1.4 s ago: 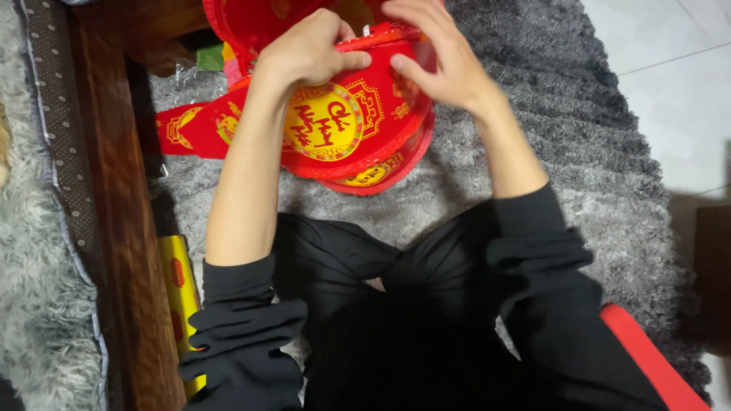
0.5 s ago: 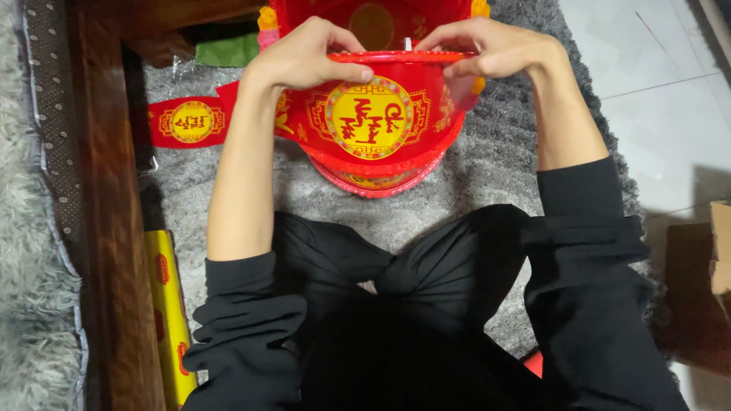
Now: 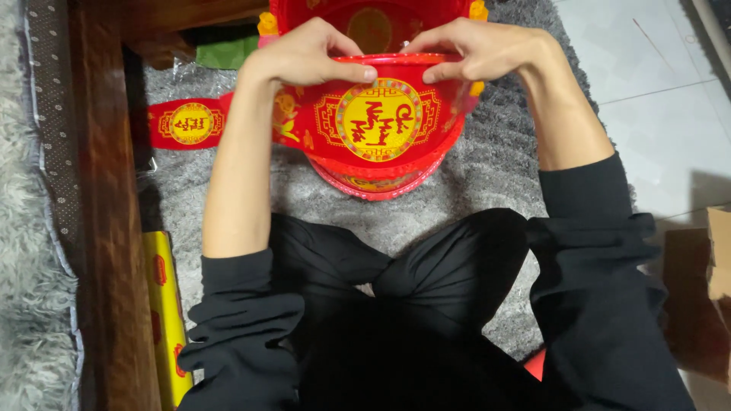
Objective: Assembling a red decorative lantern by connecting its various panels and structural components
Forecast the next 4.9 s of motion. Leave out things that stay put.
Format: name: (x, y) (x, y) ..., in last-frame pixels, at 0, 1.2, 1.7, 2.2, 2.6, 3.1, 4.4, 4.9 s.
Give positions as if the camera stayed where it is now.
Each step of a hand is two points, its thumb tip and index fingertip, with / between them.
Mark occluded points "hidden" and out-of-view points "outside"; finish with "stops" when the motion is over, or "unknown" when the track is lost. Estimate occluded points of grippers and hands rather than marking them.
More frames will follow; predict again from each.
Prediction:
red lantern panel with yellow Chúc Mừng Năm Mới medallion: (380, 120) (381, 111) (376, 121) (378, 126) (385, 114) (396, 94) (428, 148) (437, 141)
partly assembled red lantern body: (372, 82) (366, 80) (367, 81) (371, 82) (374, 77) (370, 71) (366, 127) (367, 118)
left hand: (366, 76)/(359, 73) (359, 76)/(350, 74) (350, 88)/(354, 88) (355, 90)/(348, 90) (365, 76)/(357, 74) (362, 118)/(330, 7) (371, 89)/(367, 85) (353, 95)/(362, 89)
right hand: (430, 76)/(408, 55) (407, 74)/(410, 68) (412, 99)/(389, 73) (434, 103)/(419, 85) (421, 95)/(404, 58) (436, 76)/(418, 36) (464, 99)/(439, 83) (460, 81)/(442, 40)

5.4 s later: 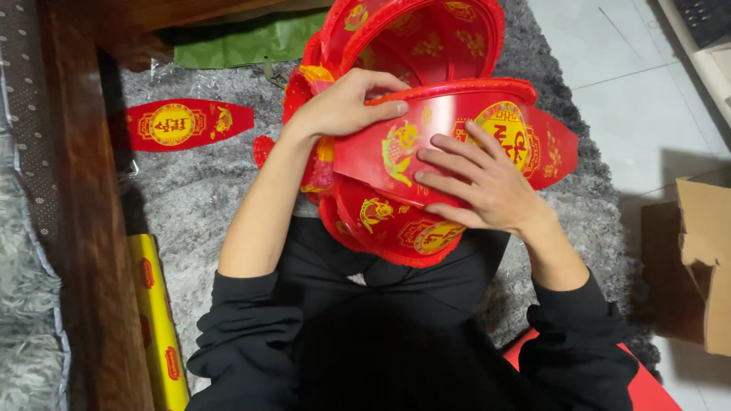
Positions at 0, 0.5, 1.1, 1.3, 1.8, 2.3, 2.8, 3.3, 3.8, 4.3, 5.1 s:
red lantern panel with yellow Chúc Mừng Năm Mới medallion: (480, 142) (482, 146) (474, 147) (473, 151) (470, 150) (457, 126) (443, 138) (446, 135) (440, 137) (439, 143) (438, 143)
partly assembled red lantern body: (402, 126) (404, 129) (407, 129) (409, 131) (417, 131) (440, 126) (423, 135) stops
left hand: (399, 111)/(410, 98) (384, 118)/(402, 94) (383, 129)/(400, 94) (388, 139)/(400, 95) (370, 145)/(378, 105) (458, 201)/(460, 191) (449, 217)/(445, 206) (446, 230)/(447, 206) (444, 230)/(442, 208) (451, 227)/(444, 216) (448, 227)/(441, 215)
right hand: (429, 207)/(419, 171) (427, 206)/(428, 176) (456, 203)/(463, 166) (457, 199)/(464, 166) (459, 201)/(465, 164) (440, 180)/(437, 142) (462, 216)/(463, 208) (458, 209)/(461, 199) (451, 211)/(453, 200) (459, 213)/(455, 205) (456, 214)/(451, 204)

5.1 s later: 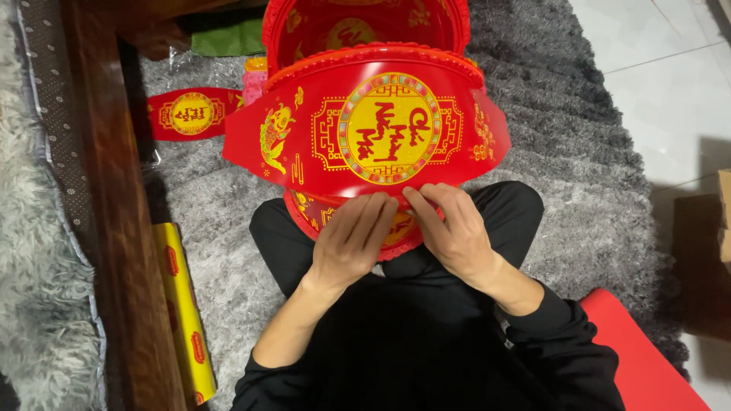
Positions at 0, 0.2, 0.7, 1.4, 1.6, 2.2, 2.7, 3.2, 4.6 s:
red lantern panel with yellow Chúc Mừng Năm Mới medallion: (387, 128) (382, 131) (358, 138) (351, 139) (349, 136) (346, 134) (339, 133) (325, 92) (318, 84)
partly assembled red lantern body: (368, 119) (365, 119) (350, 120) (343, 123) (344, 122) (354, 124) (357, 120) (346, 107) (351, 103)
left hand: (394, 214)/(391, 202) (384, 210)/(383, 203) (347, 228)/(356, 204) (336, 230)/(341, 202) (337, 232)/(348, 204) (346, 230)/(357, 199) (348, 228)/(353, 198) (320, 193)/(328, 165) (318, 187)/(328, 158)
right hand: (411, 201)/(405, 191) (404, 214)/(406, 192) (398, 117)/(371, 97) (399, 122)/(386, 111) (398, 118)/(390, 104) (391, 116)/(378, 103) (381, 118)/(371, 107) (413, 111)/(386, 84) (400, 105)/(376, 67)

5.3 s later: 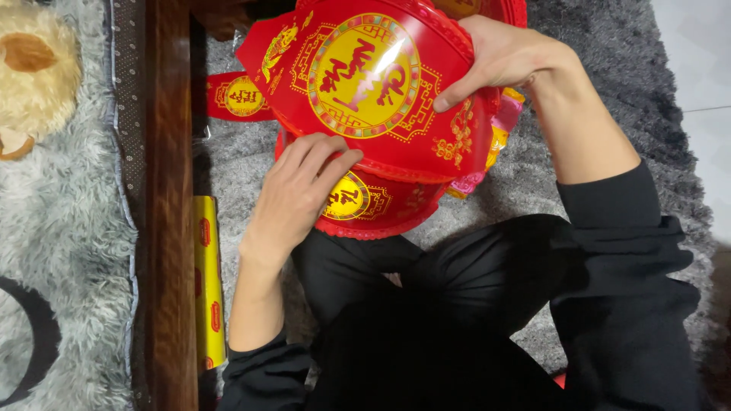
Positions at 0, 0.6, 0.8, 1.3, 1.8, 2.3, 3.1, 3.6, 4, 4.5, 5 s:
red lantern panel with yellow Chúc Mừng Năm Mới medallion: (365, 78) (373, 75) (372, 76) (377, 80) (408, 73) (430, 55) (434, 74) (434, 75) (438, 73) (439, 78) (435, 80)
left hand: (342, 180)/(356, 148) (332, 157)/(331, 135) (333, 154)/(328, 132) (348, 159)/(340, 137) (361, 150)/(355, 134) (393, 139)/(387, 123) (378, 150)/(378, 138) (373, 147)/(369, 132) (367, 142)/(362, 126) (370, 145)/(363, 128) (350, 140)/(344, 118)
right hand: (451, 114)/(434, 79) (456, 111)/(438, 80) (459, 111)/(439, 77) (451, 111)/(463, 68) (401, 162)/(407, 146) (428, 145)/(423, 126) (409, 159)/(416, 146) (407, 160)/(414, 145) (409, 159)/(416, 141) (409, 161)/(414, 143) (408, 160)/(408, 147)

